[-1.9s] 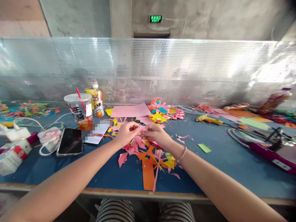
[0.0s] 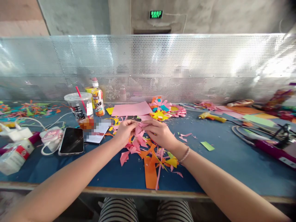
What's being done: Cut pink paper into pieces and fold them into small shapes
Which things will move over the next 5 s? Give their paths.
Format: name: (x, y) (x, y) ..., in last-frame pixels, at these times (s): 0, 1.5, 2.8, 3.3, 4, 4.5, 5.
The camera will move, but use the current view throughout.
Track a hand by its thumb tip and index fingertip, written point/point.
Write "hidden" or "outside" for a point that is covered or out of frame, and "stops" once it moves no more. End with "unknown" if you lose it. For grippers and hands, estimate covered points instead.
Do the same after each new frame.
small folded pink paper piece: (140, 128) (142, 128) (141, 126) (141, 126) (141, 125) (143, 125) (144, 124)
left hand: (140, 123)/(139, 124) (143, 125)/(140, 128) (140, 124)/(138, 124) (141, 125)/(139, 124) (142, 124)/(140, 126) (144, 127)/(143, 126) (145, 128)/(146, 128)
right hand: (148, 130)/(141, 130) (145, 127)/(145, 132) (147, 130)/(141, 127) (147, 128)/(142, 127) (147, 127)/(144, 128) (148, 125)/(148, 126) (149, 124)/(149, 127)

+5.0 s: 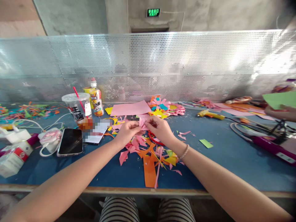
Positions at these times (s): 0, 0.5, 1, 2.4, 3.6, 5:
left hand: (144, 127)/(144, 127) (144, 127)/(144, 129) (143, 127)/(142, 128) (145, 127)/(142, 130) (141, 125)/(140, 123) (142, 125)/(139, 124)
right hand: (147, 123)/(148, 126) (148, 123)/(148, 124) (147, 122)/(148, 124) (144, 124)/(146, 129) (145, 125)/(142, 124) (148, 125)/(146, 125)

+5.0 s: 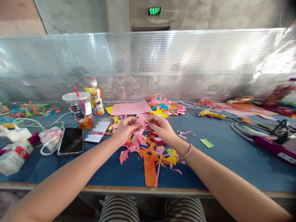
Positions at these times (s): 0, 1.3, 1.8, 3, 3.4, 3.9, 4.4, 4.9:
left hand: (142, 125)/(140, 123) (144, 126)/(143, 126) (144, 126)/(142, 127) (141, 123)/(140, 123) (141, 123)/(139, 124) (143, 124)/(141, 126) (144, 127)/(142, 129) (145, 127)/(143, 129)
right hand: (149, 124)/(147, 124) (145, 126)/(146, 126) (145, 125)/(145, 125) (148, 127)/(140, 124) (149, 130)/(141, 125) (151, 130)/(144, 128) (151, 124)/(149, 127) (147, 125)/(151, 133)

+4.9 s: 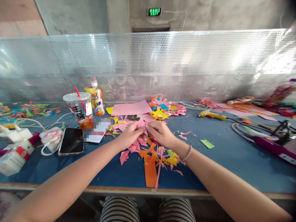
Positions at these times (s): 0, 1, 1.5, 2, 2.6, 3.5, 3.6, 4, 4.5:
left hand: (145, 128)/(144, 129) (141, 118)/(142, 123) (144, 124)/(142, 123) (143, 123)/(140, 122) (143, 122)/(139, 123) (143, 123)/(141, 124) (143, 123)/(141, 124) (145, 125)/(143, 126) (146, 127)/(143, 128)
right hand: (147, 126)/(152, 134) (147, 123)/(147, 127) (150, 124)/(146, 124) (148, 125)/(148, 124) (147, 125)/(147, 125) (147, 125)/(147, 123) (147, 125)/(148, 124) (147, 126)/(147, 125) (147, 127)/(147, 127)

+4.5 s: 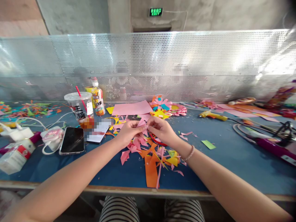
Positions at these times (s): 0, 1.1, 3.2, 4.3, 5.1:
left hand: (147, 127)/(144, 128) (145, 127)/(145, 126) (145, 128)/(143, 127) (148, 127)/(143, 132) (142, 122)/(143, 124)
right hand: (148, 127)/(148, 127) (149, 125)/(147, 127) (146, 129)/(149, 134) (148, 124)/(151, 130) (148, 125)/(150, 127)

